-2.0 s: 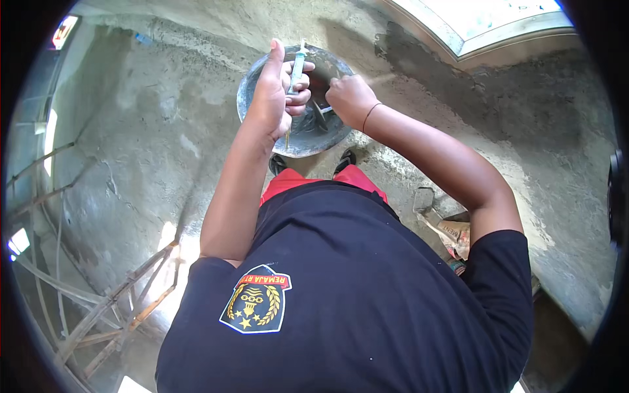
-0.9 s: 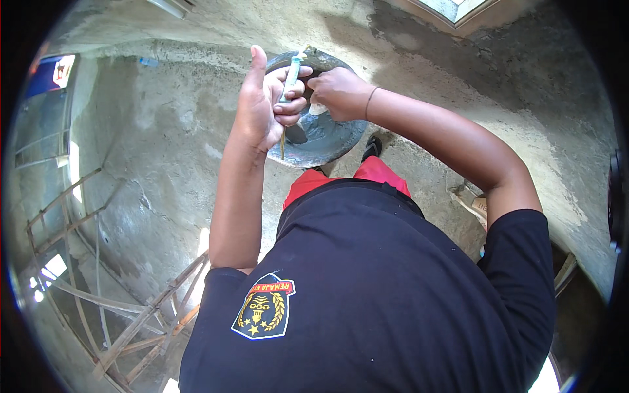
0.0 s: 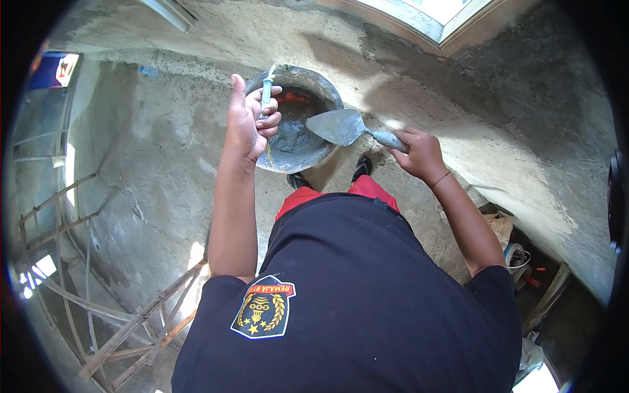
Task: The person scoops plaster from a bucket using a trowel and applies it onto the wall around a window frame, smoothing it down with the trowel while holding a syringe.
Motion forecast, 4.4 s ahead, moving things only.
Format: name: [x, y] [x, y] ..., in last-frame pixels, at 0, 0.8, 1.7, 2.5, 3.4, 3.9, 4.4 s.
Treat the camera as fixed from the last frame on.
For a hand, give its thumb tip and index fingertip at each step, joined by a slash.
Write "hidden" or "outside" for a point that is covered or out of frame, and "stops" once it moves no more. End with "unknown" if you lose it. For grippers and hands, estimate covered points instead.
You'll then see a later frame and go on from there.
grey plaster bucket with handle: [291, 118] [292, 122] [312, 109] [298, 108] [291, 113] stops
metal trowel: [352, 130] [374, 129] [398, 85] [395, 90] [393, 84] [397, 78] [403, 80]
left hand: [230, 75]/[280, 89] [255, 80]/[295, 94] [280, 77]/[311, 86] [269, 79]/[301, 87] [268, 83]/[299, 91] stops
right hand: [395, 152]/[393, 136] [402, 156]/[407, 145] [412, 117]/[417, 111] [407, 121]/[412, 116] [408, 115]/[414, 111] [414, 112]/[420, 110] [416, 111]/[423, 108]

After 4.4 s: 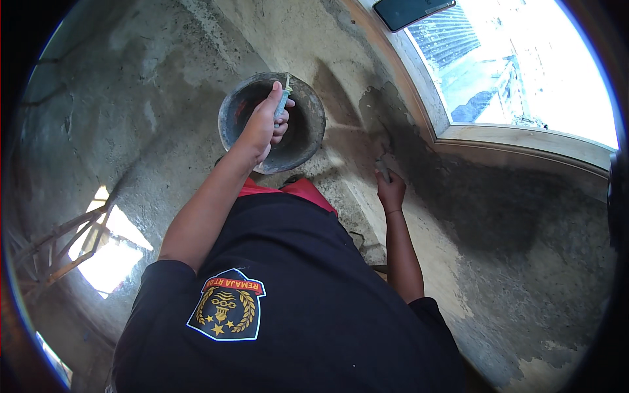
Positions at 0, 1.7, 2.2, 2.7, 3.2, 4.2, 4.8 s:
grey plaster bucket with handle: [272, 123] [269, 126] [270, 130] [265, 130] [259, 136] stops
metal trowel: [379, 140] [379, 139] [367, 134] [365, 132] [373, 139] stops
left hand: [272, 82]/[292, 104] [272, 85]/[290, 107] [269, 91]/[288, 114] [265, 91]/[285, 113] [262, 95]/[282, 117] [256, 99]/[275, 121] [255, 101]/[275, 123]
right hand: [376, 171]/[381, 170] [377, 166]/[376, 175] [365, 170]/[364, 180] [365, 160]/[364, 171] [372, 164]/[371, 174] [366, 170]/[372, 173] [367, 170]/[368, 178]

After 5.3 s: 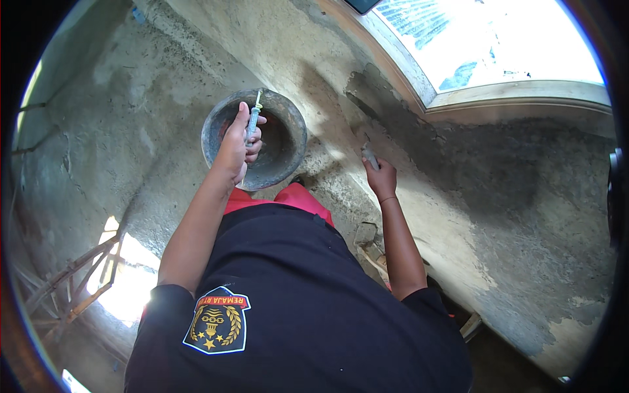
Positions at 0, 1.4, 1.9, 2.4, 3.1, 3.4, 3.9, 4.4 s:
grey plaster bucket with handle: [255, 139] [254, 135] [249, 145] [258, 143] [269, 132] [271, 132] [274, 133] [281, 128]
metal trowel: [361, 126] [262, 143] [237, 167] [248, 161] [318, 155] [314, 152] [323, 161] [332, 160]
left hand: [239, 102]/[264, 122] [236, 67]/[271, 105] [230, 70]/[262, 110] [233, 69]/[265, 110] [244, 61]/[276, 99] unknown
right hand: [364, 159]/[370, 161] [286, 135]/[286, 136] [259, 155]/[262, 155] [289, 152]/[285, 149] [352, 187]/[355, 171] [350, 187]/[353, 170] [353, 192]/[358, 180] [351, 197]/[359, 186]

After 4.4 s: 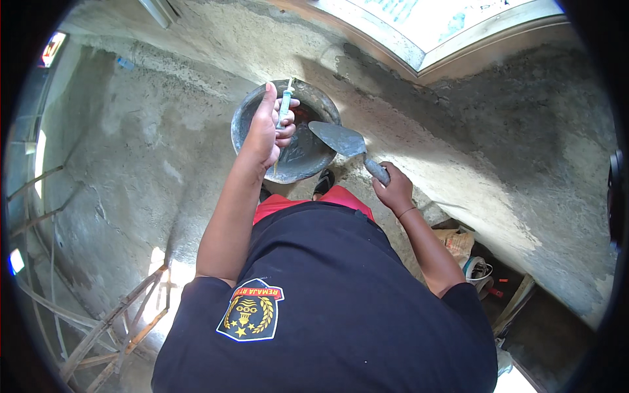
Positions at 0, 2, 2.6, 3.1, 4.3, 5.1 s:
grey plaster bucket with handle: [287, 131] [283, 120] [278, 123] [276, 125] [273, 134] [273, 142]
metal trowel: [350, 146] [373, 109] [367, 105] [363, 104] [372, 109] [378, 107]
left hand: [265, 82]/[299, 104] [270, 88]/[294, 101] [265, 91]/[290, 104] [261, 95]/[287, 107] [258, 105]/[285, 116] [254, 115]/[281, 125]
right hand: [376, 178]/[382, 166] [383, 139]/[387, 134] [382, 142]/[386, 136] [376, 136]/[379, 135] [382, 136]/[385, 140] [388, 139]/[393, 134]

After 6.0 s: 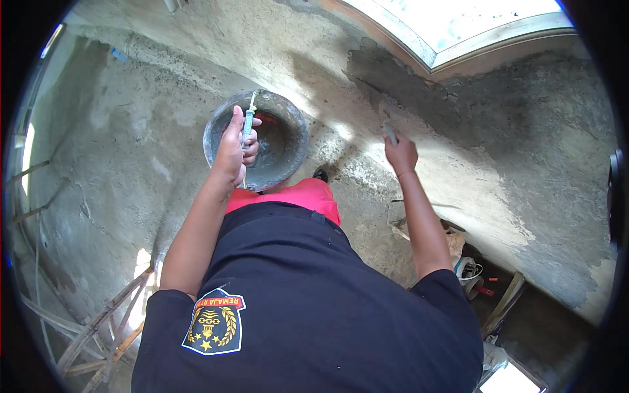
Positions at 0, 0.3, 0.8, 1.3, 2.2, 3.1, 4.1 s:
grey plaster bucket with handle: [257, 140] [253, 139] [258, 138] [261, 136] [266, 131] stops
left hand: [233, 106]/[258, 122] [234, 103]/[259, 120] [235, 105]/[260, 121] [244, 103]/[267, 120] [246, 99]/[271, 116] [246, 99]/[272, 115] [250, 103]/[276, 119]
right hand: [386, 136]/[391, 132] [387, 128]/[392, 127] [385, 134]/[390, 130] [393, 124]/[398, 120] [399, 130]/[405, 126] [389, 126]/[395, 125] [397, 129]/[402, 125]

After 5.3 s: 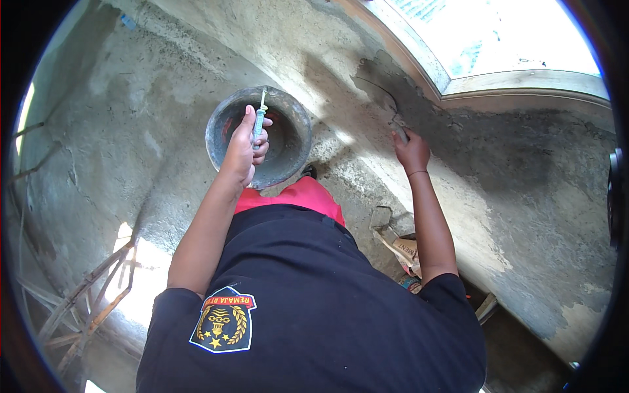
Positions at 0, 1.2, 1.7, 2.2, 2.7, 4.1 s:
grey plaster bucket with handle: [259, 137] [257, 139] [256, 139] [255, 139] [270, 134] [289, 139]
metal trowel: [385, 104] [385, 102] [382, 107] [404, 107] [301, 131] [282, 149]
left hand: [245, 106]/[269, 124] [247, 108]/[272, 126] [251, 107]/[275, 125] [251, 104]/[273, 122] [252, 76]/[282, 105] [260, 67]/[299, 103]
right hand: [393, 134]/[401, 131] [394, 128]/[405, 127] [394, 135]/[404, 134] [412, 147]/[418, 141] [332, 149]/[331, 145] [313, 148]/[314, 147]

